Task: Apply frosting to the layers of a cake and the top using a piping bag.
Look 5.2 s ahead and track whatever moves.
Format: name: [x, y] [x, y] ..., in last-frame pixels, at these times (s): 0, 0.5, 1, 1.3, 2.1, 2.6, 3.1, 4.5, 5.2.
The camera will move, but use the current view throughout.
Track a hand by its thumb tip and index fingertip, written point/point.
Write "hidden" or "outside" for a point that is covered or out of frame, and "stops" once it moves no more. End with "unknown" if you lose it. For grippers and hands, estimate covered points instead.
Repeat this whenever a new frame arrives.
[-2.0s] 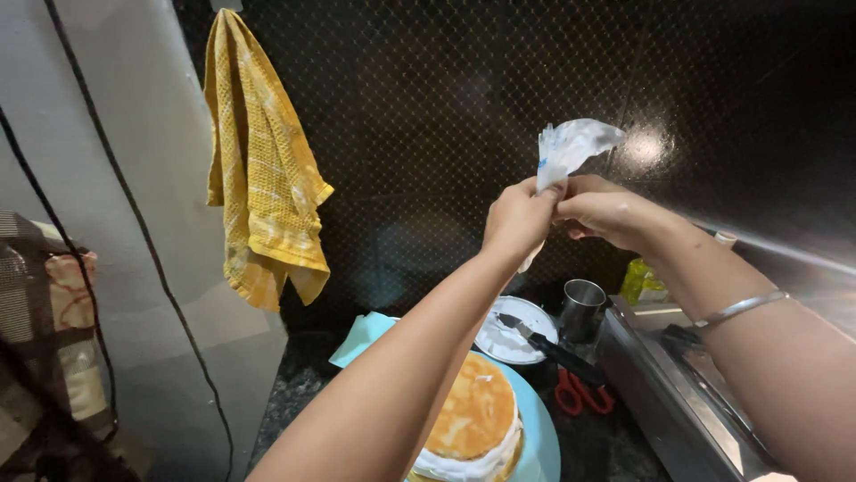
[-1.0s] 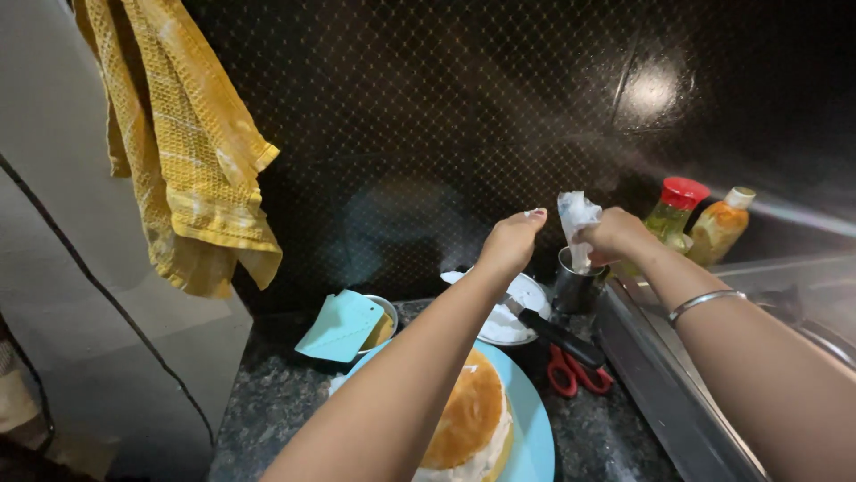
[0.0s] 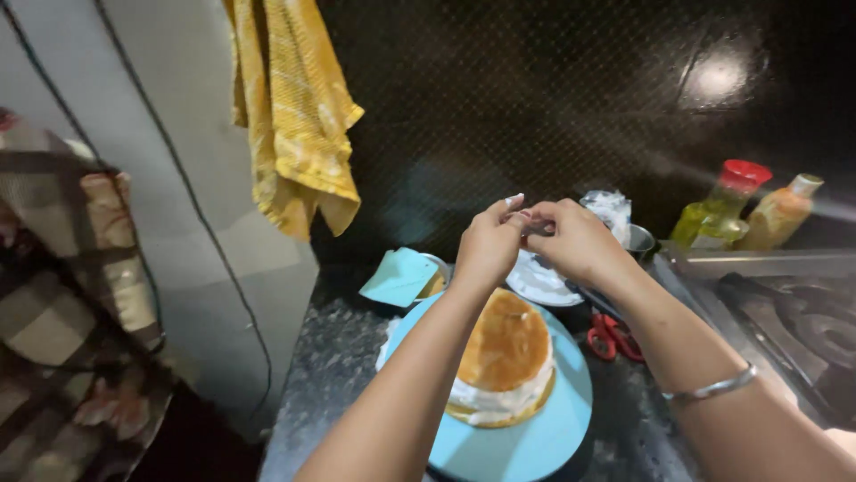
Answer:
full white piping bag: [388, 343] [388, 343] [388, 343] [388, 343] [384, 361] [380, 376] [376, 384] [478, 277] [537, 279]
left hand: [523, 214]/[517, 200] [448, 273]/[447, 255] [385, 296]/[376, 289] [373, 317]/[361, 309] [381, 324]/[362, 333] [385, 324]/[373, 335] [384, 333]/[374, 335] [482, 225]/[477, 209] [365, 271]/[383, 281]
right hand: [524, 243]/[524, 224] [465, 308]/[463, 279] [436, 320]/[434, 292] [436, 320]/[433, 296] [447, 317]/[442, 296] [443, 303]/[436, 289] [449, 301]/[440, 288] [473, 244]/[464, 223] [562, 217]/[542, 234]

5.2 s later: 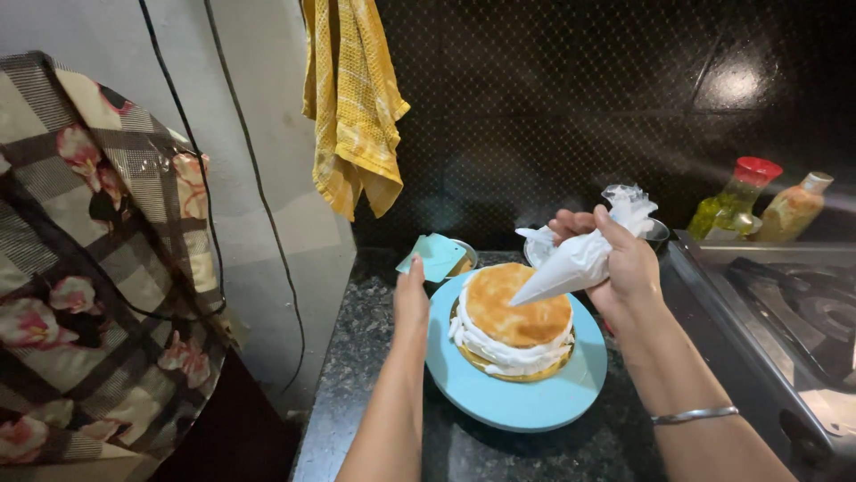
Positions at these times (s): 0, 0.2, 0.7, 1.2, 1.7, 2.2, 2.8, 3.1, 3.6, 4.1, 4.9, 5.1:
full white piping bag: [578, 262] [577, 272] [583, 283] [588, 287] [583, 286] [575, 288] [583, 290] [587, 292] [593, 294] stops
light blue cake turntable: [516, 396] [515, 396] [513, 403] [512, 409] [513, 412] [515, 415] [514, 414] [515, 413] [516, 409] stops
layered cake with white frosting: [515, 321] [514, 322] [508, 326] [506, 331] [511, 333] [518, 337] [523, 337] [525, 335] [522, 331] [518, 324] stops
left hand: [416, 259]/[429, 271] [408, 277]/[421, 281] [419, 285]/[409, 311] [423, 275]/[426, 299] [422, 283]/[412, 306] [431, 280]/[426, 297] [438, 296]/[405, 318] [445, 294]/[412, 308] [438, 298]/[405, 311] [441, 293]/[415, 312] [437, 290]/[418, 316] [430, 293]/[408, 323]
right hand: [603, 208]/[584, 222] [610, 211]/[602, 241] [620, 235]/[617, 261] [627, 240]/[624, 266] [618, 241]/[615, 265] [615, 241]/[609, 267] [627, 243]/[622, 269] [634, 244]/[629, 271] [646, 248]/[638, 275] stops

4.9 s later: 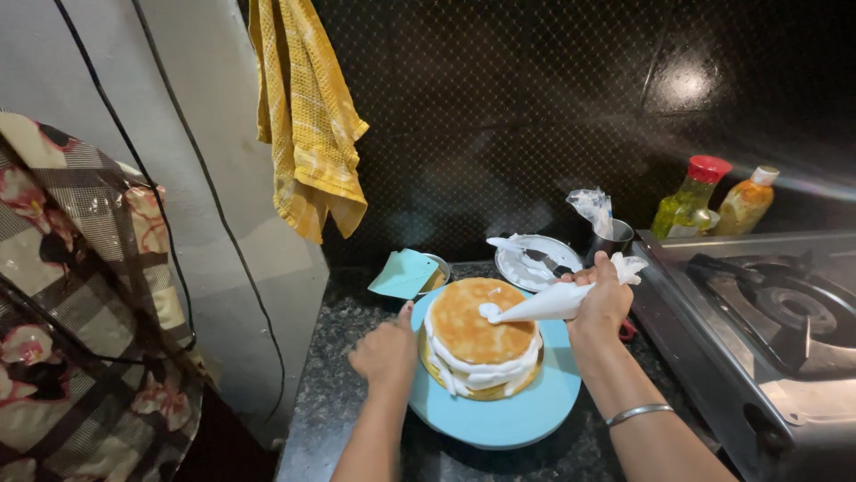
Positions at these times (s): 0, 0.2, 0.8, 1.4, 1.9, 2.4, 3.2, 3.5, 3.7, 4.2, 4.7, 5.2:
full white piping bag: [559, 300] [559, 300] [557, 303] [560, 309] [563, 314] stops
light blue cake turntable: [492, 414] [492, 416] [492, 422] [491, 425] [489, 426] [489, 425] [489, 415] [490, 415] [490, 419] [490, 425] [489, 431] [487, 433]
layered cake with white frosting: [483, 335] [483, 337] [485, 343] [490, 345] [494, 346] [494, 346] [489, 337] [486, 336] [484, 340] [481, 345] [485, 351] [491, 354]
left hand: [407, 306]/[391, 333] [400, 310]/[381, 341] [403, 310]/[391, 338] [410, 320]/[399, 348] [410, 328]/[392, 350] [411, 335]/[390, 346] [401, 341]/[382, 365] [412, 340]/[393, 355] [405, 345]/[383, 368] [400, 341]/[385, 374] [407, 345]/[390, 381] [415, 354]/[406, 421]
right hand: [604, 252]/[598, 278] [605, 252]/[598, 279] [601, 255]/[597, 281] [601, 259]/[599, 285] [605, 264]/[602, 294] [610, 269]/[605, 297] [614, 264]/[613, 289] stops

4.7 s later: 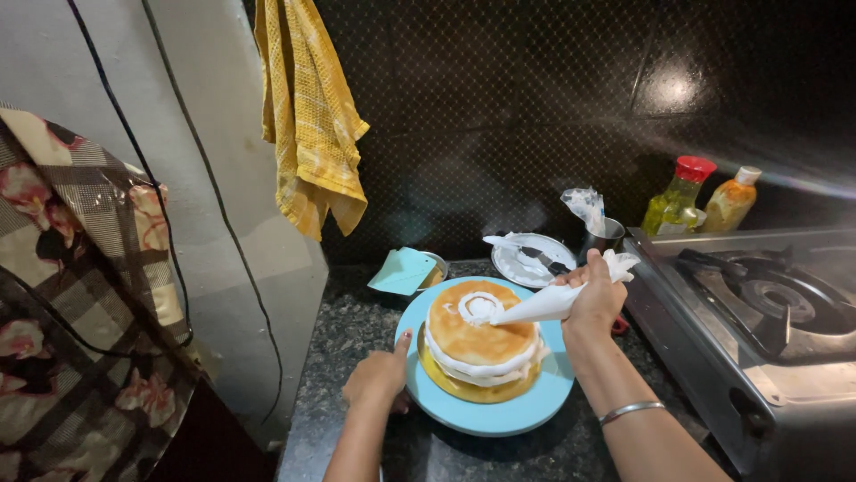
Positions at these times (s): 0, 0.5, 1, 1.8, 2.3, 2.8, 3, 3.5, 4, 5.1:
left hand: [406, 331]/[389, 368] [415, 339]/[405, 404] [417, 345]/[406, 389] [415, 333]/[387, 358] [413, 342]/[392, 359] [405, 322]/[390, 352] [401, 333]/[403, 385] [413, 349]/[410, 408] [423, 363]/[410, 414] [419, 354]/[403, 391]

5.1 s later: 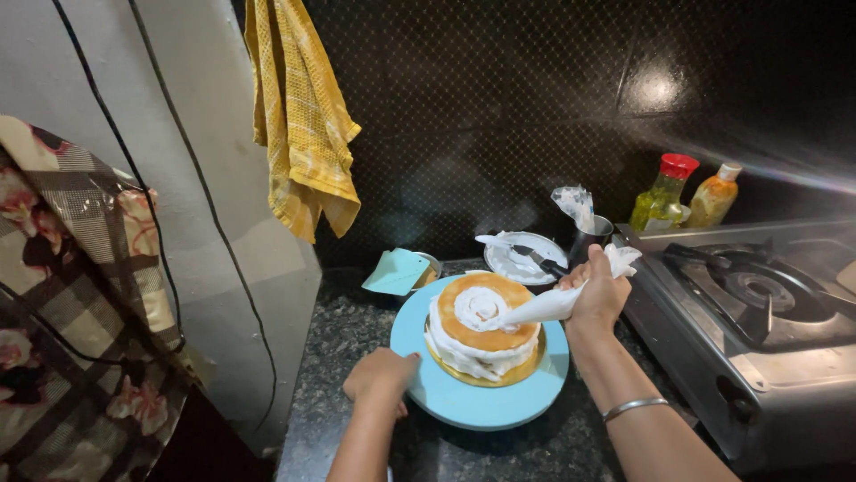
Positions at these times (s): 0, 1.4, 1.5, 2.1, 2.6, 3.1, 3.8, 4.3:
full white piping bag: [556, 303] [548, 302] [545, 304] [542, 306] [542, 302] [537, 281] [542, 282] [546, 295]
left hand: [416, 352]/[401, 390] [415, 361]/[413, 420] [392, 344]/[397, 391] [401, 342]/[403, 385] [404, 340]/[399, 382] [399, 324]/[380, 344] [410, 330]/[392, 346] [414, 328]/[386, 345]
right hand: [595, 245]/[594, 272] [578, 242]/[578, 268] [575, 243]/[575, 270] [570, 243]/[570, 273] [568, 237]/[570, 270] [570, 225]/[563, 251] [550, 228]/[547, 242] [575, 228]/[566, 266]

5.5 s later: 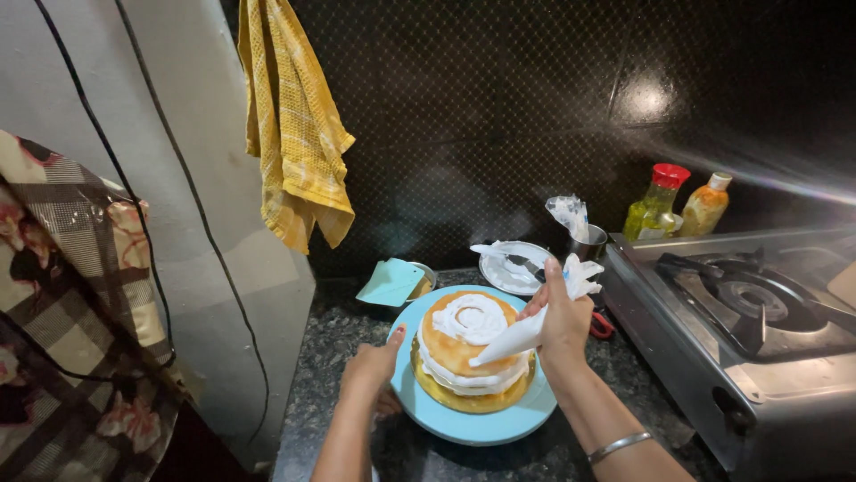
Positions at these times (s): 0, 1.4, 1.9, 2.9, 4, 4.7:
full white piping bag: [532, 328] [546, 322] stops
left hand: [402, 327]/[369, 353] [396, 322]/[359, 350] [400, 335]/[357, 351] [393, 325]/[357, 347] [382, 313]/[361, 332] [394, 321]/[362, 347]
right hand: [553, 260]/[550, 303] [572, 253]/[567, 287] [572, 250]/[570, 284] [570, 253]/[567, 288] [557, 254]/[560, 285] [555, 250]/[557, 279]

